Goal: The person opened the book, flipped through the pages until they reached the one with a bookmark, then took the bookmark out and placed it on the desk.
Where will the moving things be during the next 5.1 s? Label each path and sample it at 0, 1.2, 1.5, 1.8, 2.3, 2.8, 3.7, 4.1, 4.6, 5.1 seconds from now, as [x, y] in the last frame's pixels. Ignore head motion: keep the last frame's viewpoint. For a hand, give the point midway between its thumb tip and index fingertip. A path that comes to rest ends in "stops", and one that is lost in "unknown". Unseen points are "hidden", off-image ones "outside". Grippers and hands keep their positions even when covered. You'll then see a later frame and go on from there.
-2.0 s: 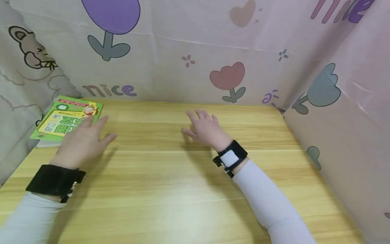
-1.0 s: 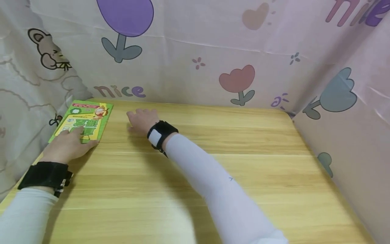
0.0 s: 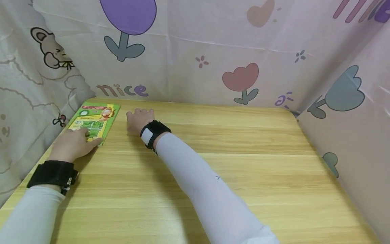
green paperback book: [91, 125] [134, 138] [140, 140] [146, 143] [155, 144] [172, 143] [197, 145] [204, 148] stops
left hand: [88, 138] [128, 156] [134, 160] [141, 163] [147, 164] [152, 159] [173, 144] [181, 141] [186, 143] [186, 157]
right hand: [122, 122] [134, 122] [138, 123] [144, 123] [156, 124] [179, 128] [215, 150] [219, 163] [221, 167] [220, 167]

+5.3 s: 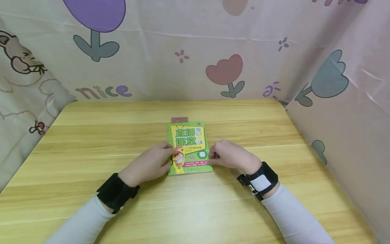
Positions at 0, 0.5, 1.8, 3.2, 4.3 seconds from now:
left hand: [172, 159] [172, 164] [177, 168] [203, 165] [203, 164]
right hand: [205, 165] [206, 165] [208, 152] [209, 148] [209, 146]

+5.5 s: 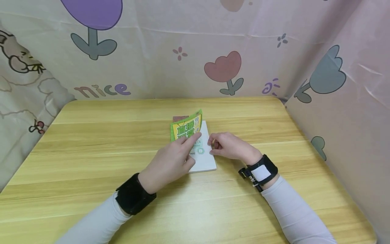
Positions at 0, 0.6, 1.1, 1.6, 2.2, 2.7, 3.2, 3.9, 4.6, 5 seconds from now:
green paperback book: [192, 144] [187, 144] [179, 144] [175, 146] stops
left hand: [191, 146] [160, 136] [144, 143] [151, 148] [155, 152] [154, 153] stops
right hand: [206, 150] [206, 150] [206, 150] [206, 150] [206, 150] [204, 143] [198, 130] [193, 126] [194, 124] [196, 124]

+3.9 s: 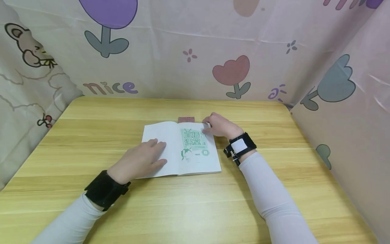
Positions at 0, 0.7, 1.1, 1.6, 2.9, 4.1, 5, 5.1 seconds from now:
right hand: [199, 127] [200, 126] [202, 126] [201, 123] [191, 123] [178, 136] [175, 139] [175, 139]

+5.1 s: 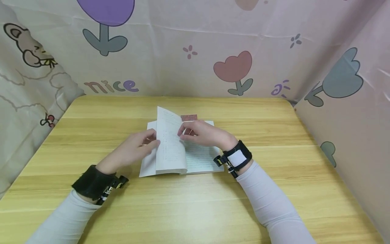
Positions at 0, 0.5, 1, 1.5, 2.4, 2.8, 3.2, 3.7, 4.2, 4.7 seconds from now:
left hand: [154, 143] [151, 132] [152, 138] [150, 142] [148, 150] stops
right hand: [176, 138] [175, 140] [174, 142] [173, 144] [182, 137] [190, 132] [199, 130] [202, 126] stops

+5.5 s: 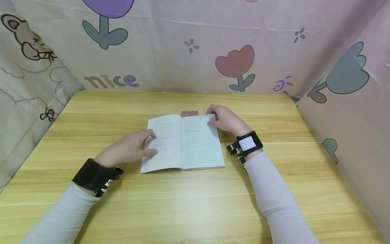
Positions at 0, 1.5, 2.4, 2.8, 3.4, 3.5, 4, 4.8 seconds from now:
left hand: [151, 147] [153, 146] [153, 140] [151, 136] [150, 133] [150, 133] [145, 139] [145, 135]
right hand: [204, 120] [199, 112] [184, 125] [179, 130] [175, 136] [174, 137] [174, 138] [173, 141]

